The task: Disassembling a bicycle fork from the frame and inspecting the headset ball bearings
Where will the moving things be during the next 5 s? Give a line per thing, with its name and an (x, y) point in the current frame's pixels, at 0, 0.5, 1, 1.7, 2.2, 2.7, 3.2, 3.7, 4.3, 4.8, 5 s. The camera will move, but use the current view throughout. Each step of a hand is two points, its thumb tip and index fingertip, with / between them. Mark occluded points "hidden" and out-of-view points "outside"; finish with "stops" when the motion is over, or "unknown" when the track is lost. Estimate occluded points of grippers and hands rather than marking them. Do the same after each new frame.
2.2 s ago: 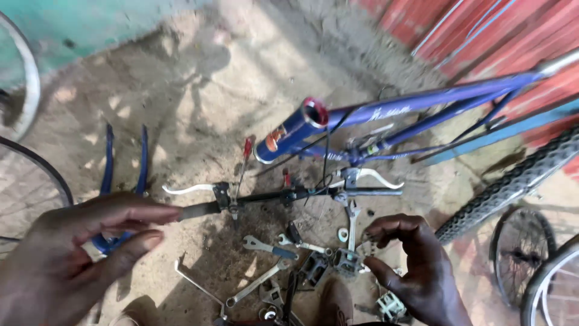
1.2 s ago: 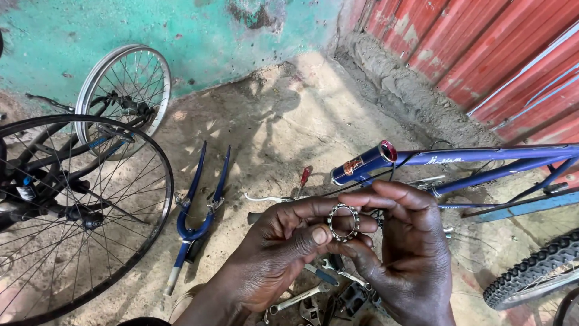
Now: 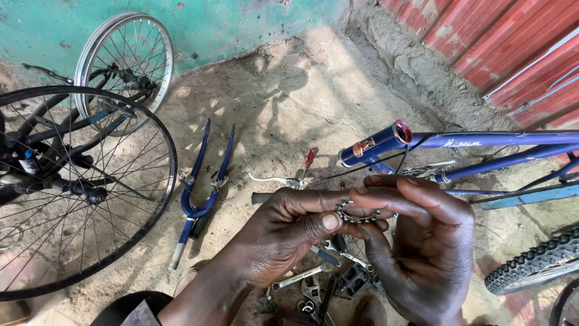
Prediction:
metal ball bearing retainer ring: (358, 212) (334, 201) (234, 124) (220, 275) (224, 272) (228, 264) (228, 270) stops
left hand: (338, 224)/(366, 201) (334, 218)/(353, 175) (230, 118)/(235, 117) (230, 281)/(230, 271) (235, 273)/(237, 270) (238, 264)/(240, 261) (238, 268)/(236, 275) stops
right hand: (366, 232)/(408, 190) (342, 219)/(346, 211) (275, 263)/(275, 264) (285, 239)/(283, 237) (284, 240)/(282, 236) (282, 228)/(275, 233) (260, 230)/(262, 230) (268, 230)/(267, 226) (275, 227)/(275, 228) (262, 228)/(263, 227) (265, 229)/(267, 230)

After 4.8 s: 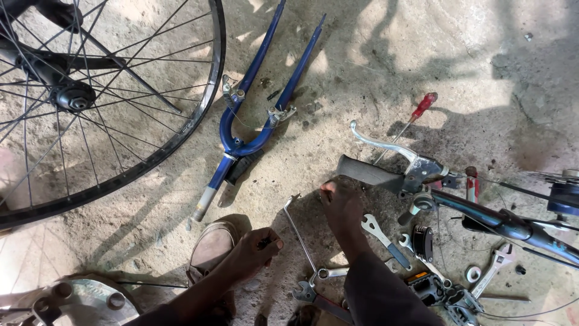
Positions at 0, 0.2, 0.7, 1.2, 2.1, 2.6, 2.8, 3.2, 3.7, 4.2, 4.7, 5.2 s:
left hand: (283, 242)/(275, 252) (283, 242)/(274, 252) (283, 242)/(276, 251) (283, 242)/(276, 251) (283, 242)/(276, 251) (283, 243)/(276, 251) (281, 243)/(277, 250) (277, 247)/(269, 255) (139, 261)/(152, 272) unknown
right hand: (321, 190)/(322, 187) (324, 191)/(325, 193) (320, 202)/(322, 196) (348, 196)/(340, 205) (353, 206)/(346, 209) (323, 206)/(321, 201) (326, 208)/(327, 210) (302, 296)/(297, 281) outside outside unknown

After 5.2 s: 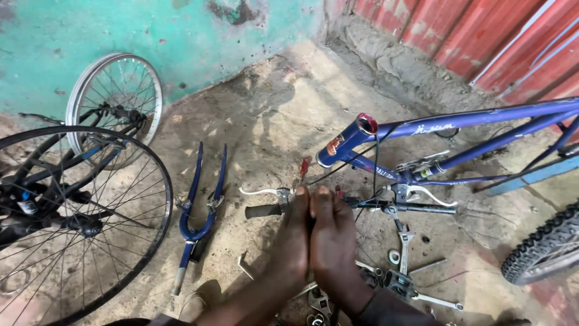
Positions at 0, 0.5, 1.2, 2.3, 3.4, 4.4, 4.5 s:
metal ball bearing retainer ring: hidden hidden hidden hidden (295, 186) (313, 174) (314, 175)
left hand: (285, 175)/(308, 193) (256, 155)/(266, 163) (293, 166)/(294, 184) (293, 164)/(293, 181) (292, 178)/(312, 164) (306, 179)/(315, 181) (306, 178)/(314, 182)
right hand: (320, 189)/(299, 213) (306, 204)/(299, 194) (320, 198)/(314, 194) (321, 194)/(312, 189) (305, 189)/(297, 195) (320, 181)/(316, 187) (320, 181)/(316, 186)

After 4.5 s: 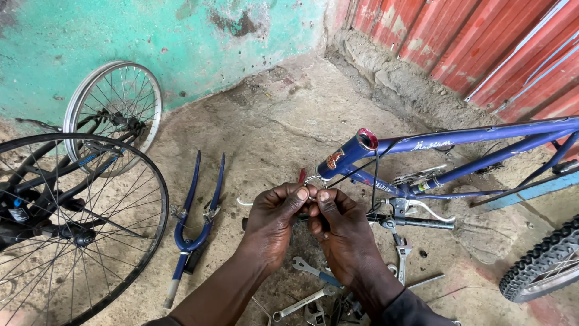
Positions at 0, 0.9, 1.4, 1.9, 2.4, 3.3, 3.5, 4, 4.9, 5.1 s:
metal ball bearing retainer ring: (315, 187) (318, 184) (308, 190) (300, 197) (288, 183) (292, 187) (299, 197) (298, 199) (305, 202) (306, 197)
left hand: (307, 190)/(316, 194) (313, 199)/(319, 188) (307, 188)/(312, 177) (304, 185)/(311, 183) (290, 175)/(299, 169) (295, 182)/(308, 180) (298, 188)/(308, 184) (297, 187)/(307, 182) (306, 197)/(312, 187) (302, 198)/(312, 185)
right hand: (321, 193)/(317, 198) (324, 192)/(320, 201) (308, 200)/(305, 207) (309, 200)/(305, 198) (319, 210)/(316, 200) (316, 200)/(311, 193) (316, 199)/(311, 191) (316, 199)/(314, 192) (310, 200)/(308, 201) (313, 196)/(309, 196)

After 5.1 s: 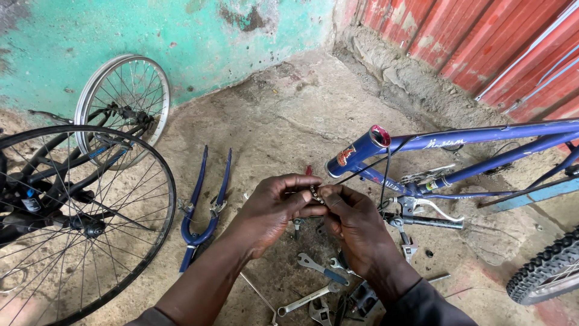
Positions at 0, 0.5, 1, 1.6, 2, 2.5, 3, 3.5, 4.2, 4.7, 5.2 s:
left hand: (312, 195)/(321, 181) (309, 190)/(317, 185) (309, 187)/(315, 181) (297, 186)/(315, 175) (302, 184)/(313, 171) (310, 179)/(317, 170) (320, 194)/(325, 189) (321, 195)/(327, 189) (330, 204)/(326, 176) (325, 205)/(330, 177) (322, 207)/(320, 178)

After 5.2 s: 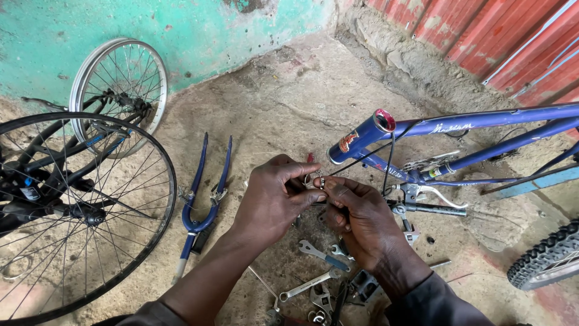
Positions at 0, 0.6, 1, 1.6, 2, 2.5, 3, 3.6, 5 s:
metal ball bearing retainer ring: (316, 181) (313, 180) (313, 180) (312, 181) (311, 179) (316, 179) (320, 182) (321, 179) (327, 177)
left hand: (323, 195)/(321, 165) (324, 194)/(321, 163) (319, 189)/(320, 161) (312, 192)/(322, 166) (313, 189)/(322, 160) (321, 186)/(328, 155) (320, 187)/(328, 157) (311, 192)/(325, 164) (322, 187)/(335, 152)

